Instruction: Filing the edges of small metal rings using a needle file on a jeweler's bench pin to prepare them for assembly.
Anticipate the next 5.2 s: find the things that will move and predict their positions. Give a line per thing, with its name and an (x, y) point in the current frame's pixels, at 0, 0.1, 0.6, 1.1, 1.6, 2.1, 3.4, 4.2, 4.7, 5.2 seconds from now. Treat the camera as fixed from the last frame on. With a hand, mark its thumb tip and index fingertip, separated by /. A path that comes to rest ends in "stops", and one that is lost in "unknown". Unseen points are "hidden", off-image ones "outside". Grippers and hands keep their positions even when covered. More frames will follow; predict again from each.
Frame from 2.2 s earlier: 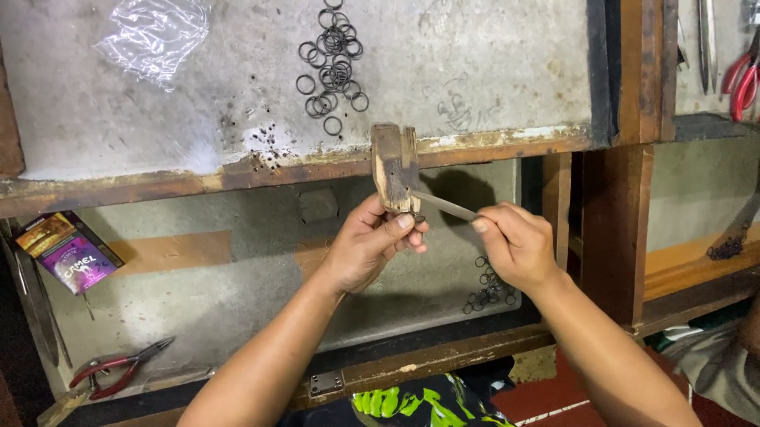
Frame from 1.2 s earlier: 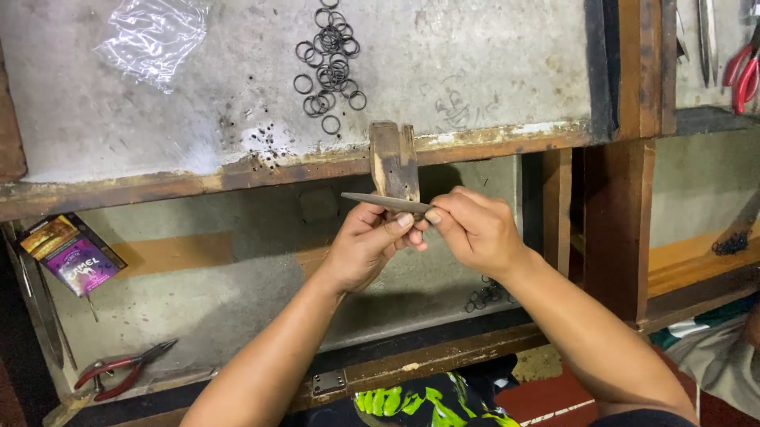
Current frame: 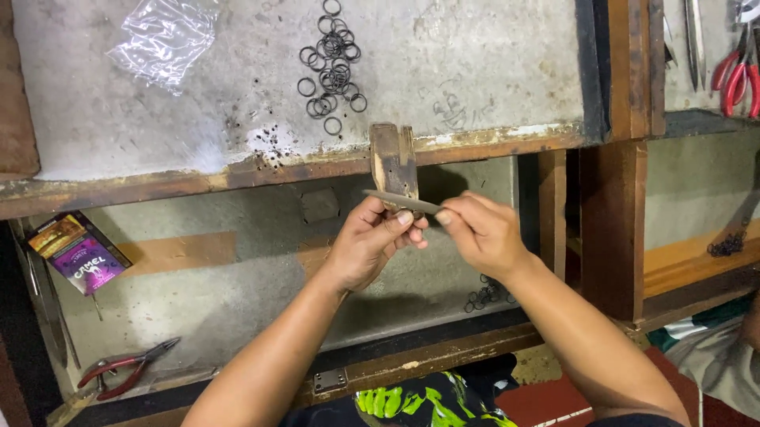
flat tapered metal file: (406, 203) (401, 204) (465, 225) (468, 248) (459, 238) (444, 196) (437, 223) (421, 197) (406, 191) (397, 185)
small dark metal ring: (416, 215) (416, 217) (434, 248) (438, 265) (433, 261) (418, 227) (415, 213) stops
left hand: (408, 215)/(413, 209) (407, 216)/(412, 212) (429, 250)/(430, 247) (428, 263)/(434, 258) (429, 263)/(431, 265) (421, 232)/(420, 240) (420, 221)/(401, 240) (419, 220)/(420, 226) stops
right hand: (442, 208)/(437, 216) (439, 210)/(433, 218) (455, 240)/(453, 229) (429, 280)/(432, 272) (437, 270)/(439, 261) (451, 243)/(443, 220) (475, 264)/(467, 245) (453, 235)/(441, 214) (444, 232)/(434, 212) (441, 227)/(428, 208)

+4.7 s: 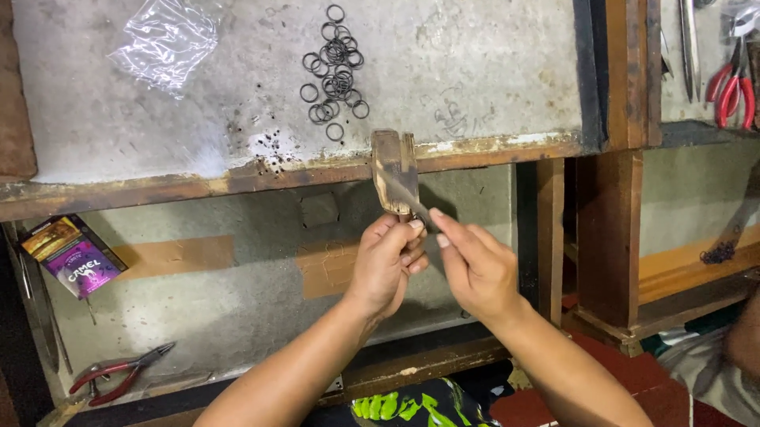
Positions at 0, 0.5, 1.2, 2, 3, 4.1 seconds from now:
flat tapered metal file: (407, 198) (398, 192) (423, 203) (405, 193) (405, 184) (417, 185)
right hand: (444, 240)/(434, 219) (442, 235)/(429, 215) (450, 243)/(442, 221) (438, 235)/(431, 213) (437, 227)/(429, 204) (442, 231)/(438, 205)

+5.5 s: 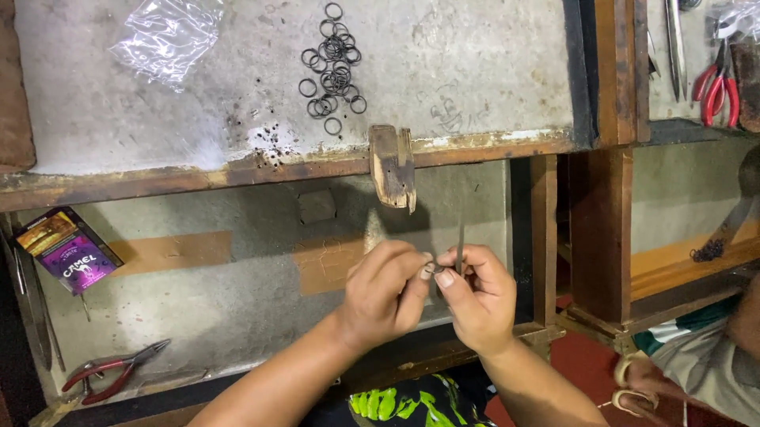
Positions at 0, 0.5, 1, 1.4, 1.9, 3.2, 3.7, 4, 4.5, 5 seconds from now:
flat tapered metal file: (461, 247) (471, 243) (447, 233) (437, 207) (427, 227) (414, 198) (416, 199) (406, 189) (395, 183) (400, 187)
small dark metal ring: (431, 266) (436, 280) (420, 248) (406, 217) stops
left hand: (425, 265)/(432, 262) (430, 287)/(425, 270) (420, 249)/(425, 253) (411, 219)/(416, 226) (404, 226)/(410, 236) (409, 220)/(416, 226) stops
right hand: (443, 270)/(441, 259) (451, 285)/(452, 276) (436, 269)/(437, 260) (459, 256)/(456, 224) (452, 271)/(449, 241) (447, 248)/(437, 223) (448, 247)/(438, 222) (438, 237)/(427, 213) stops

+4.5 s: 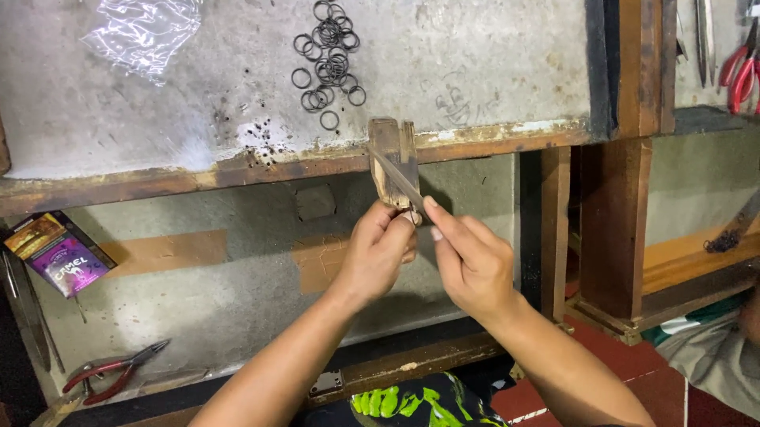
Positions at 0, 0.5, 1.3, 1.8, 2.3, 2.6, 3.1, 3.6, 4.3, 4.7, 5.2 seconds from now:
flat tapered metal file: (400, 180) (405, 184) (461, 238) (491, 293) (502, 241) (486, 234) (492, 235) (503, 247) (438, 202) (424, 202) (411, 197)
small dark metal ring: (412, 216) (413, 217) (428, 257) (448, 317) (461, 315) (463, 318) (462, 313) (452, 305) (424, 226) stops
left hand: (411, 219)/(415, 219) (414, 219)/(417, 223) (419, 256)/(424, 263) (439, 320)/(432, 302) (453, 336)/(451, 316) (458, 341)/(454, 324) (456, 336)/(453, 312) (447, 306)/(443, 306) (423, 229)/(426, 234) (421, 225)/(419, 233) (420, 220)/(421, 232)
right hand: (441, 231)/(427, 208) (443, 234)/(431, 209) (441, 283)/(445, 261) (464, 323)/(453, 308) (470, 305)/(454, 299) (469, 300)/(451, 303) (469, 299)/(454, 300) (467, 307)/(458, 303) (462, 249)/(446, 240) (455, 241)/(440, 241) (444, 235)/(431, 238)

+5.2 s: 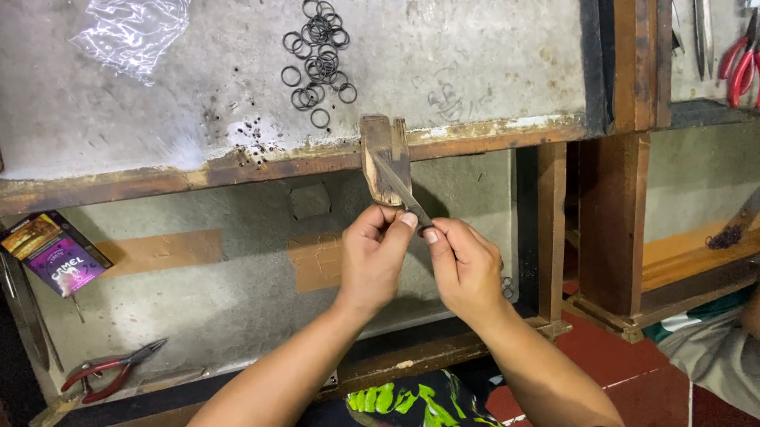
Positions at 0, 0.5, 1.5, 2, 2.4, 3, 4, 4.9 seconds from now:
flat tapered metal file: (401, 192) (420, 192) (406, 190) (411, 200) (407, 187) (430, 211) (401, 190) (429, 218)
right hand: (435, 229)/(423, 233) (448, 229)/(434, 232) (440, 228)/(425, 233) (438, 237)/(426, 238) (437, 226)/(424, 230) (456, 248)/(443, 252) (433, 226)/(424, 233) (454, 251)/(445, 257)

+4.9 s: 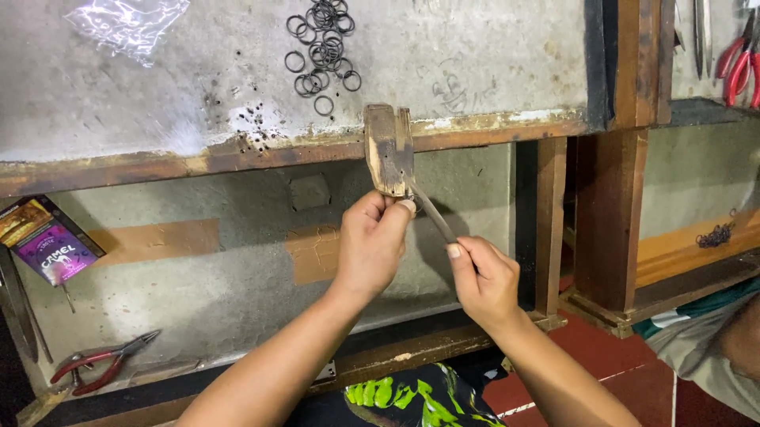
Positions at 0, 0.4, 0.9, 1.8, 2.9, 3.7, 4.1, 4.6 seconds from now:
flat tapered metal file: (430, 211) (421, 202) (466, 212) (469, 248) (475, 242) (478, 236) (475, 231) (477, 241)
small dark metal ring: (411, 203) (409, 203) (434, 258) (448, 300) (439, 292) (443, 291) (443, 290) hidden
left hand: (407, 206)/(400, 224) (409, 207)/(402, 215) (421, 259)/(431, 256) (446, 320)/(442, 302) (432, 308)/(426, 285) (445, 313)/(432, 295) (451, 312)/(436, 287) (413, 286)/(402, 269)
right hand: (455, 244)/(446, 250) (445, 232)/(436, 240) (439, 263)/(436, 248) (454, 289)/(442, 285) (450, 285)/(441, 279) (454, 282)/(439, 276) (453, 280)/(440, 277) (493, 280)/(481, 276)

